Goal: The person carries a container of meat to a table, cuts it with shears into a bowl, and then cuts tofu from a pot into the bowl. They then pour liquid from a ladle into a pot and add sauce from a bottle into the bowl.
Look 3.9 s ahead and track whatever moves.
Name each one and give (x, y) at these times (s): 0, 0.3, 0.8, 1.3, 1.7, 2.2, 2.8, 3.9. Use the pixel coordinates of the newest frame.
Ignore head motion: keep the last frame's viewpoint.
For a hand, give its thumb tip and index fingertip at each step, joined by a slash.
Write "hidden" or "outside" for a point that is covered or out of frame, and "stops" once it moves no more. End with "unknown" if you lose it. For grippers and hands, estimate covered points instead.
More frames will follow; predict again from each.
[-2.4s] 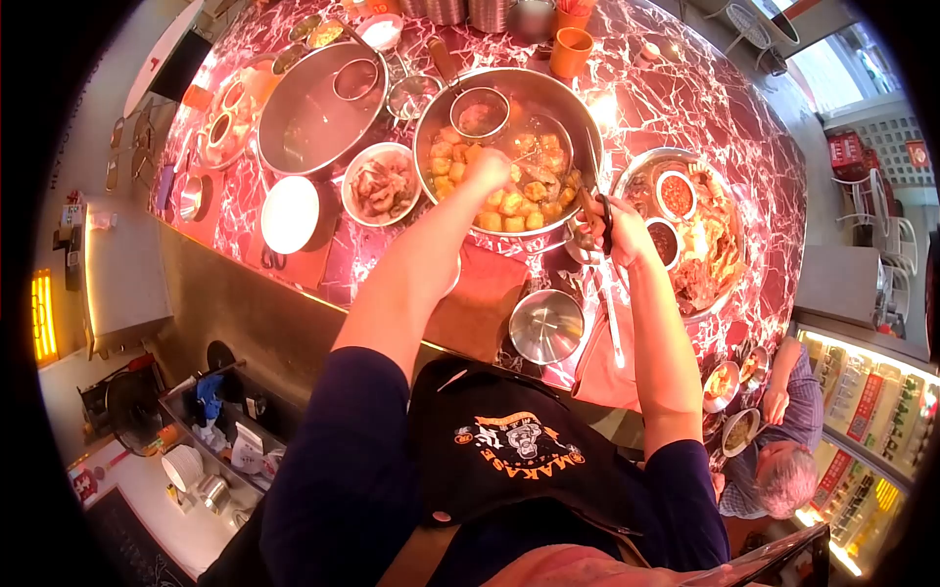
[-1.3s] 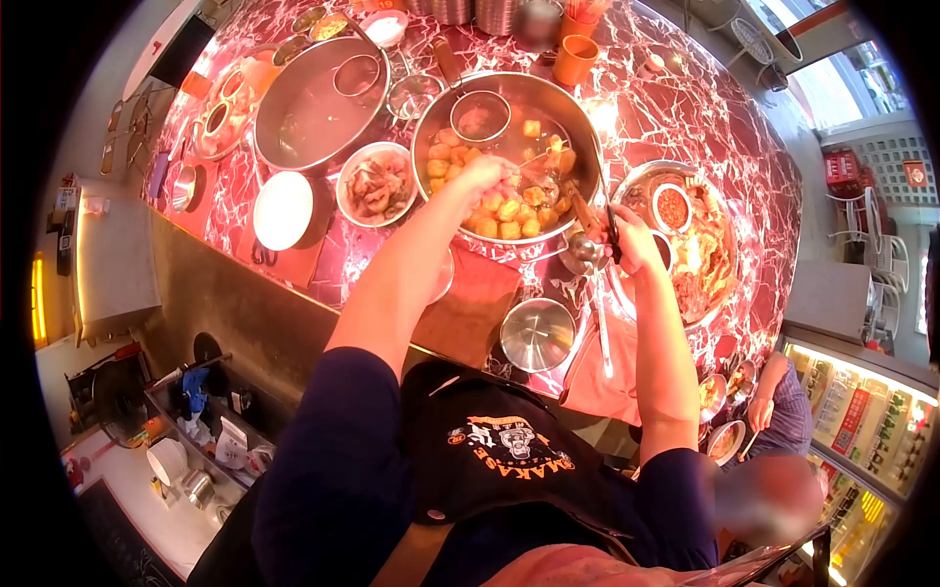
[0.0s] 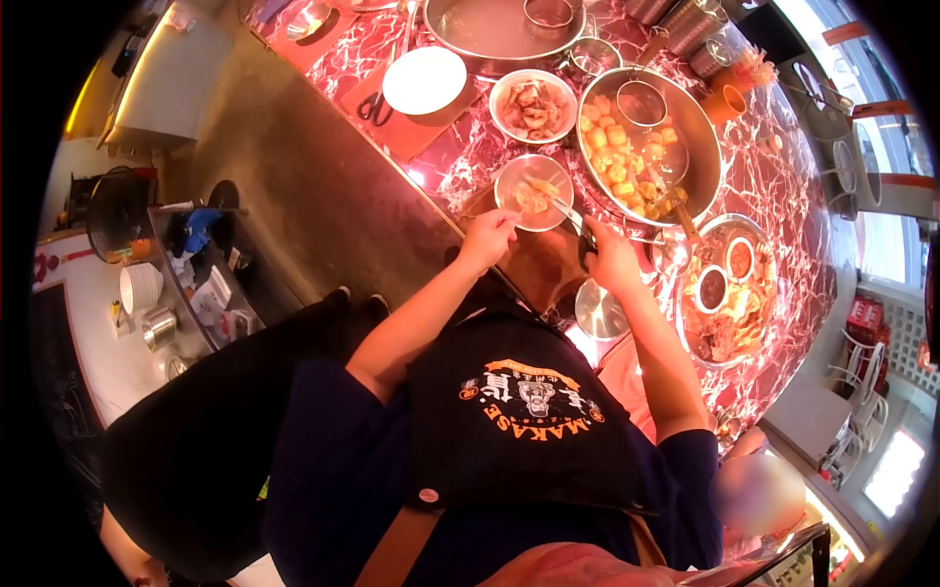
black-handled kitchen shears: (576, 223) (603, 238) (704, 204) (664, 176) (678, 182) (653, 178) (686, 191) (578, 221)
left hand: (511, 221)/(519, 218) (499, 204)/(503, 201) (565, 134)/(567, 134) (596, 137)/(592, 134) (576, 150)/(578, 148) (595, 129)/(589, 128) (584, 150)/(587, 147) (504, 212)/(510, 208)
right hand: (593, 258)/(596, 219) (621, 282)/(626, 245) (721, 244)/(722, 215) (681, 192)/(673, 170) (699, 220)/(695, 185) (672, 200)/(671, 184) (704, 222)/(699, 187) (593, 256)/(595, 221)

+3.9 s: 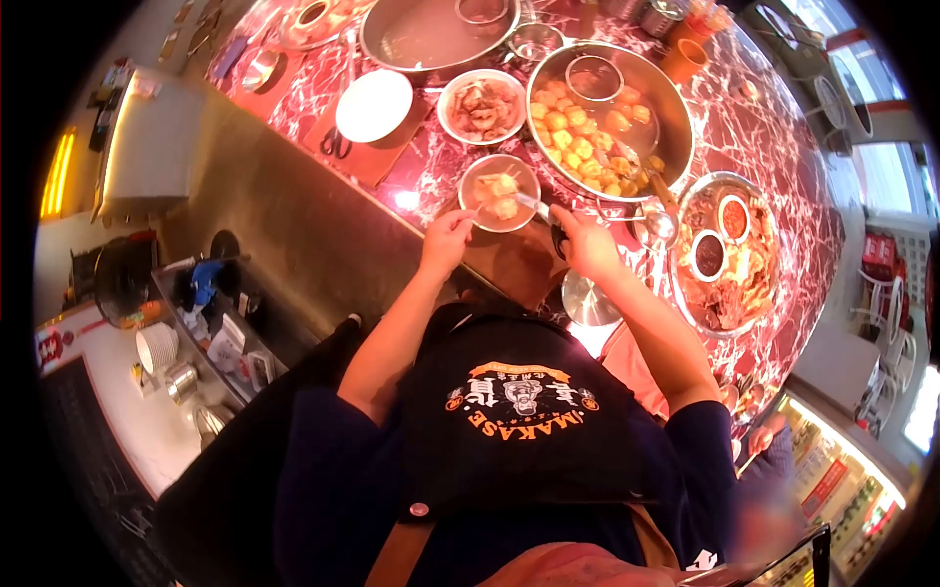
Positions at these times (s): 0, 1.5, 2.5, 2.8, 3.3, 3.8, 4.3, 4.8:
black-handled kitchen shears: (543, 214) (636, 140) (657, 153) (649, 158) (660, 153) (689, 186) (689, 227) (688, 324)
thin metal fork: (483, 207) (460, 216) (479, 214) (482, 224) (484, 225) (482, 212) (621, 126) (630, 110)
left hand: (469, 220)/(475, 215) (441, 234)/(443, 227) (459, 237)/(462, 228) (463, 243)/(466, 236) (469, 245)/(471, 236) (463, 244)/(464, 235) (603, 127)/(602, 126) (615, 108)/(610, 104)
right hand: (567, 247)/(561, 211) (656, 159)/(660, 140) (691, 173)/(683, 161) (681, 176)/(676, 169) (682, 171)/(675, 153) (686, 186)/(686, 182) (678, 228)/(694, 222) (677, 328)/(697, 319)

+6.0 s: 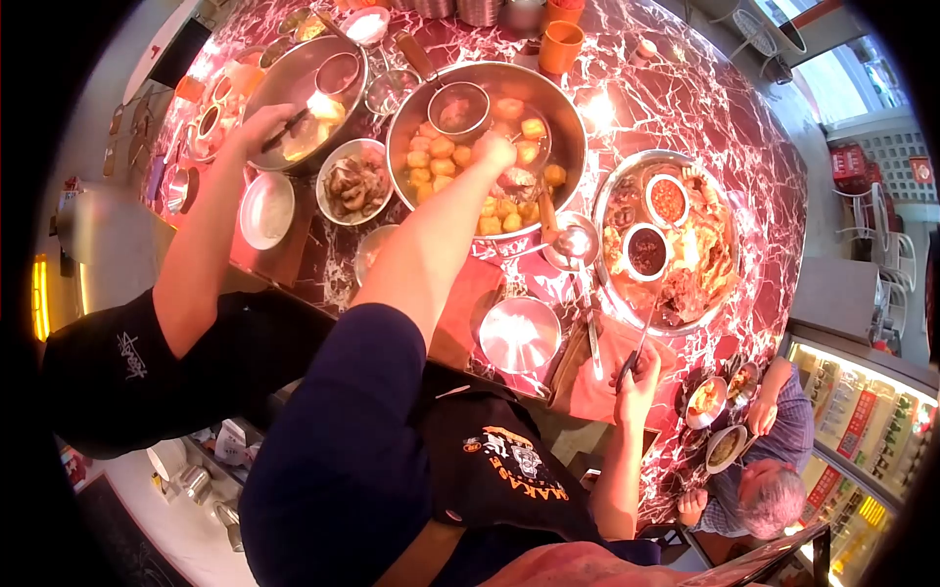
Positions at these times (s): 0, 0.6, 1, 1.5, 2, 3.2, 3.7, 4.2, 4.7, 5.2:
black-handled kitchen shears: (636, 352) (628, 325) (611, 256) (500, 225) (448, 294) (430, 288) (444, 235) (445, 229) (454, 228) (439, 230)
steel bowl of cut food: (374, 252) (374, 252) (374, 252) (374, 252) (374, 252) (373, 237) (425, 158) (423, 161) (423, 160) (429, 155)
thin metal fork: (523, 136) (524, 129) (496, 138) (400, 216) (365, 292) hidden (389, 296) stops
left hand: (504, 148)/(504, 150) (511, 142)/(517, 140) (479, 162)/(487, 160) (384, 234)/(393, 229) (359, 306)/(366, 303) (359, 276)/(332, 244) (405, 191)/(384, 149) (407, 189)/(388, 145) (400, 200)/(376, 157) (413, 187)/(398, 142)
right hand: (621, 365)/(642, 345) (614, 345)/(632, 321) (614, 294)/(624, 255) (521, 264)/(521, 210) (476, 327)/(463, 289) (438, 313)/(441, 281) (433, 245)/(443, 235) (447, 265)/(468, 235) (453, 267)/(470, 234) (424, 250)/(442, 235)

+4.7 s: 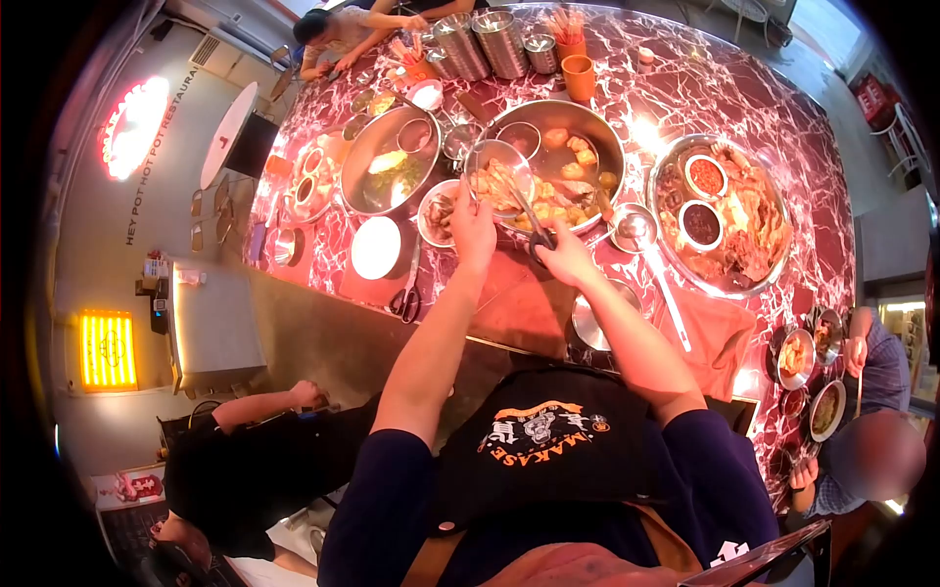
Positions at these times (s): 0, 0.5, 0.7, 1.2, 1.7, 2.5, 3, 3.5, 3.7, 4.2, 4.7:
black-handled kitchen shears: (532, 220) (520, 226) (519, 225) (519, 220) (534, 227) (524, 226) (525, 238) (360, 242) (332, 243) (334, 220) (334, 220)
steel bowl of cut food: (498, 176) (502, 169) (502, 168) (494, 176) (493, 188) (507, 167) (480, 186) (301, 288) (276, 325) (268, 312) (275, 245)
small shiny steel bowl: (288, 245) (288, 245) (288, 245) (288, 245) (288, 245) (288, 245) (288, 245) (288, 245) (288, 245) (287, 247) (264, 231)
two-pronged metal fork: hidden hidden hidden hidden hidden hidden hidden hidden (266, 340) (260, 325) (269, 245)
left hand: (487, 204)/(463, 177) (494, 190)/(477, 162) (494, 189)/(477, 159) (482, 193)/(465, 166) (478, 213)/(461, 190) (497, 193)/(480, 164) (458, 212)/(449, 197) (299, 308)/(295, 302) (279, 340)/(274, 337) (266, 326)/(264, 325) (265, 258)/(267, 250)
right hand: (536, 249)/(545, 225) (512, 241)/(524, 231) (511, 240)/(524, 228) (520, 245)/(530, 226) (548, 253)/(552, 227) (521, 247)/(533, 227) (519, 253)/(514, 215) (362, 295)/(358, 285) (326, 259)/(327, 250) (300, 248)/(306, 248) (272, 226)/(273, 226)

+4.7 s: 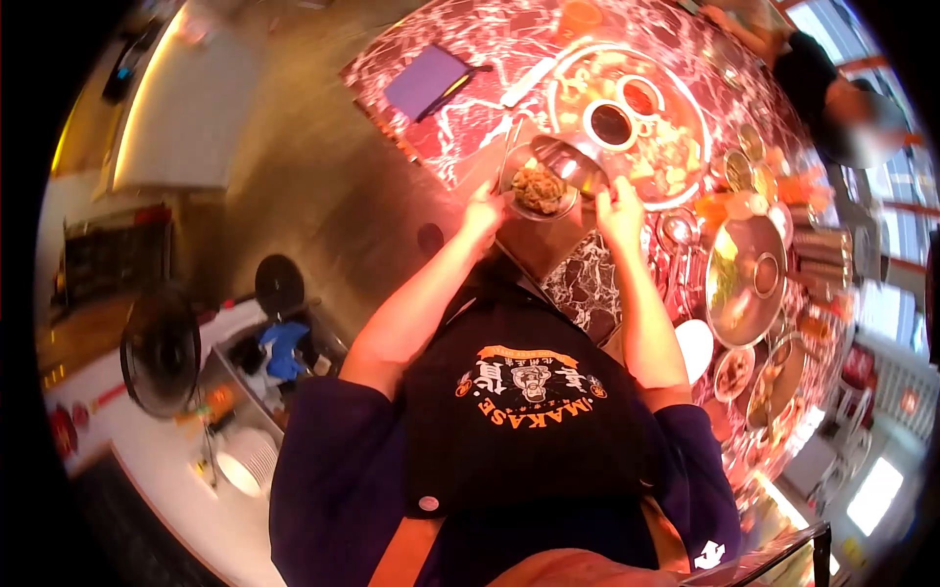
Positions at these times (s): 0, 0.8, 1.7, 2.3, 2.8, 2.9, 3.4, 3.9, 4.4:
steel bowl of cut food: (539, 182) (566, 186) (567, 186) (567, 186) (567, 186) (567, 185) (640, 148) (722, 141) (726, 137)
small shiny steel bowl: (570, 164) (610, 253) stops
small gold tongs: hidden hidden hidden (754, 170) (765, 189) (760, 185) (756, 180) (771, 161) (768, 150)
left hand: (514, 194)/(507, 167) (525, 164)/(533, 164) (434, 92)/(440, 76) (437, 98)/(441, 80) (536, 179)/(534, 169) (538, 185)/(537, 171) (616, 142)/(614, 125) (709, 132)/(713, 121) (714, 131)/(717, 119)
right hand: (606, 188)/(612, 194) (593, 276)/(592, 272) (533, 246)/(539, 244) (744, 277)/(742, 276) (769, 210)/(782, 210) (762, 200)/(775, 197) (757, 190)/(760, 194) (781, 184)/(781, 182) (778, 165)/(777, 167)

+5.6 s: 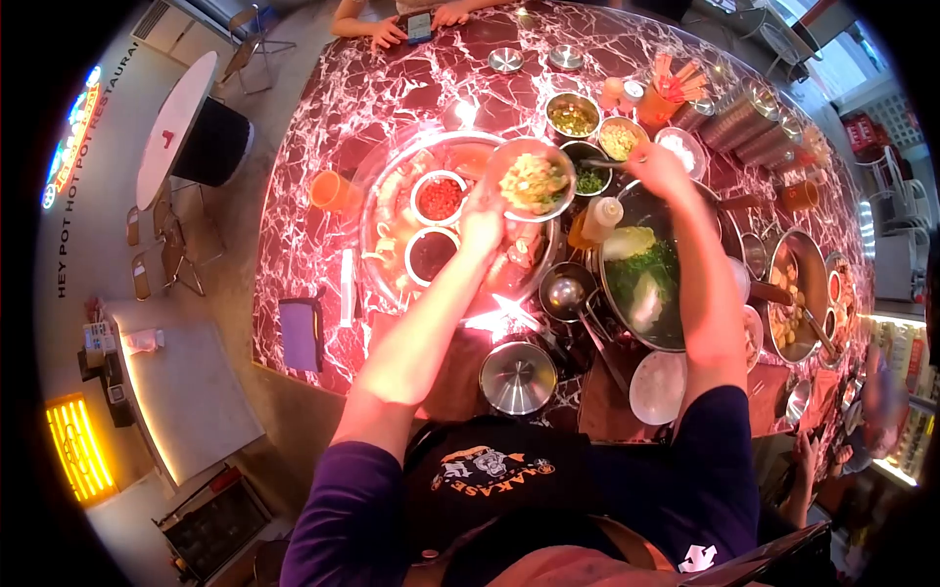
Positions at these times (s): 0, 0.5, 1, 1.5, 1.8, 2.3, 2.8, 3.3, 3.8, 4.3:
steel bowl of cut food: (530, 179) (435, 355) stops
small gold tongs: (604, 163) (582, 168) stops
squeeze bottle of amber sauce: (595, 222) (592, 224) (543, 336) (461, 395) (472, 408) (587, 228) stops
small chili sauce spoon: hidden hidden hidden hidden hidden hidden (446, 211) (433, 192) (454, 193) (432, 196)
left hand: (504, 200)/(498, 179) (417, 376)/(412, 357) (309, 340)/(300, 327) (310, 336)/(301, 322) (307, 335)/(302, 322) (308, 334)/(304, 318) (309, 334)/(301, 315) stops
right hand: (624, 163)/(630, 158) (576, 240)/(615, 226) (538, 338)/(554, 315) (463, 418)/(474, 386) (464, 412)/(486, 377) (581, 225)/(614, 220) (462, 228)/(485, 215) (432, 193)/(439, 191) (459, 187)/(460, 190) (440, 198)/(443, 193)

